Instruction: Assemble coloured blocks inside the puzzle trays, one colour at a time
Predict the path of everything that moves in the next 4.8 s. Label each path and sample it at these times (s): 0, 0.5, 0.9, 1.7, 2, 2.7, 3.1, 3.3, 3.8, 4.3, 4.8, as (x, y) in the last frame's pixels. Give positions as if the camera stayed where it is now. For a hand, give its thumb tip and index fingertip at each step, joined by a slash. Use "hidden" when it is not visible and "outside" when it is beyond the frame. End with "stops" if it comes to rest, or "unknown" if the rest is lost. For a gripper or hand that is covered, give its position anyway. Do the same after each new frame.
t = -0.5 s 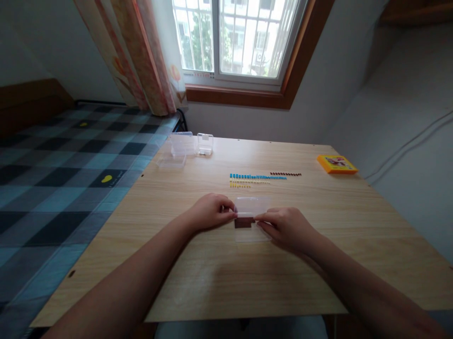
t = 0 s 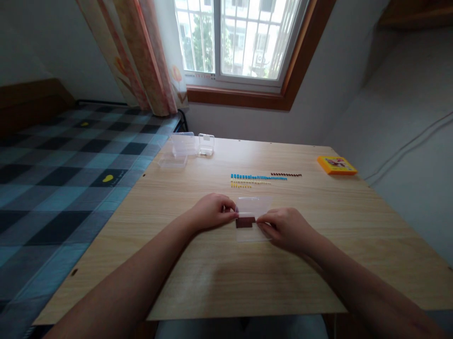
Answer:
small brown block: (272, 174) (272, 174) (272, 174) (272, 174) (272, 172) (266, 168) (282, 176) (268, 231) (258, 218) (257, 225) (257, 227)
right hand: (261, 224)/(258, 229) (261, 223)/(256, 226) (272, 226)/(266, 229) (276, 171)/(274, 171) (273, 174)/(271, 174) (267, 167)/(265, 167) (279, 180)/(275, 180) (270, 234)/(265, 237) (262, 221)/(258, 224) (261, 227)/(257, 229) (264, 225)/(259, 228)

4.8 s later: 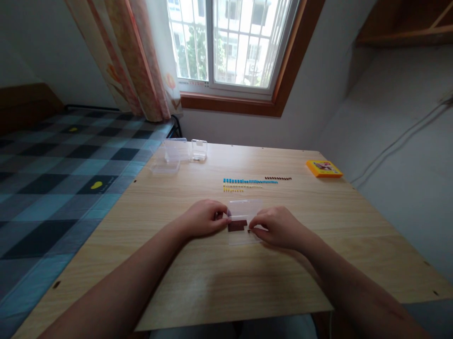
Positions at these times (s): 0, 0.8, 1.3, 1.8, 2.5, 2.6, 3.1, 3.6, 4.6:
small brown block: (265, 178) (265, 178) (265, 178) (265, 178) (265, 178) (265, 178) (261, 175) (267, 223) (247, 231)
right hand: (255, 229)/(251, 232) (253, 230)/(248, 234) (253, 229)/(248, 233) (268, 204)/(264, 204) (270, 175)/(269, 174) (268, 176)/(268, 175) (264, 173)/(263, 174) (274, 219)/(270, 222) (255, 231)/(248, 236)

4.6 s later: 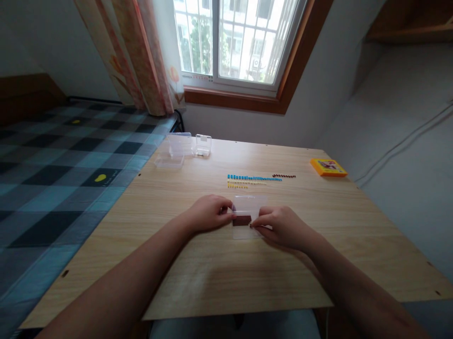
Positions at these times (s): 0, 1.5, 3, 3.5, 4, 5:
right hand: (259, 227)/(252, 231) (258, 225)/(254, 230) (276, 174)/(271, 173) (280, 168)/(273, 168) (275, 171)/(273, 170) (270, 174)/(270, 174)

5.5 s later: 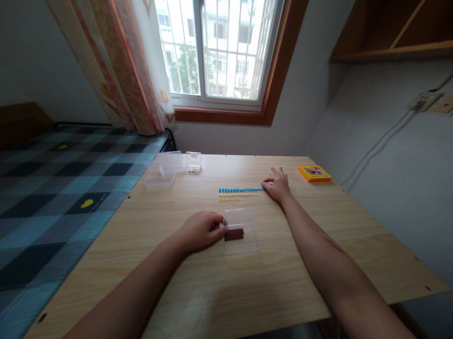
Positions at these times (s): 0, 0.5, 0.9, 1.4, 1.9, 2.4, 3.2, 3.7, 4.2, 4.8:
small brown block: (263, 185) (270, 174) (254, 238) (247, 238) (246, 237) (246, 237) (246, 233) stops
right hand: (262, 183)/(262, 183) (270, 175)/(270, 175) (259, 237)/(257, 241) (252, 238)/(249, 243) (251, 237)/(248, 241) (249, 236)/(250, 241) (250, 234)/(247, 236) (250, 233)/(247, 237) (254, 233)/(249, 234) (283, 195)/(276, 187)

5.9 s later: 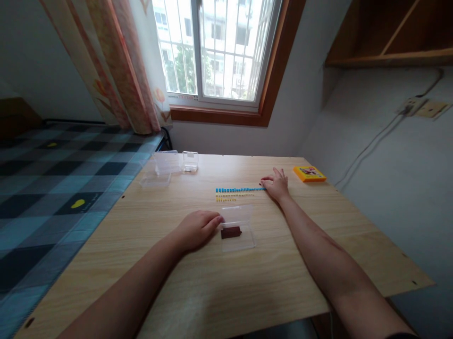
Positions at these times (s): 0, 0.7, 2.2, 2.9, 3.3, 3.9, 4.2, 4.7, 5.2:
small brown block: (260, 184) (260, 184) (242, 236) (243, 239) (243, 236) stops
left hand: (222, 219)/(216, 232) (222, 218)/(218, 232) (222, 228)/(220, 233) stops
right hand: (262, 182)/(261, 180) (260, 183)/(260, 183) (248, 239)/(244, 244) (256, 240)/(246, 244) (254, 237)/(246, 240) (253, 237)/(245, 240) (255, 238)/(247, 242) (268, 202)/(262, 201) (281, 188)/(274, 183)

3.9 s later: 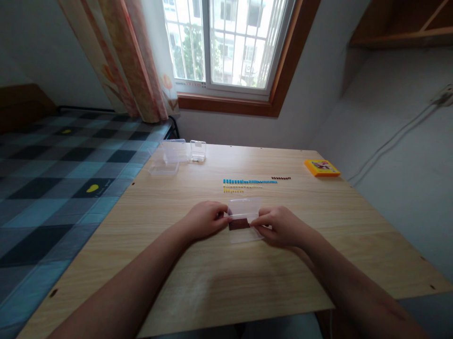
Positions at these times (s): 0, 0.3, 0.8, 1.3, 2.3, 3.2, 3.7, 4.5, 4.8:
small brown block: (273, 178) (273, 178) (273, 178) (273, 178) (273, 176) (287, 163) (273, 206) hidden hidden
left hand: (229, 219)/(227, 222) (229, 219)/(228, 223) (229, 217)/(227, 222) (230, 217)/(226, 222) (211, 187)/(217, 185) (217, 193)/(220, 192) (254, 211)/(259, 205) (215, 191)/(215, 198) (214, 191)/(213, 202)
right hand: (259, 228)/(251, 231) (261, 229)/(253, 233) (277, 194)/(270, 193) (290, 181)/(283, 176) (271, 176)/(271, 175) (285, 163)/(282, 163) (259, 208)/(254, 211) (277, 174)/(275, 174) (273, 175)/(272, 176)

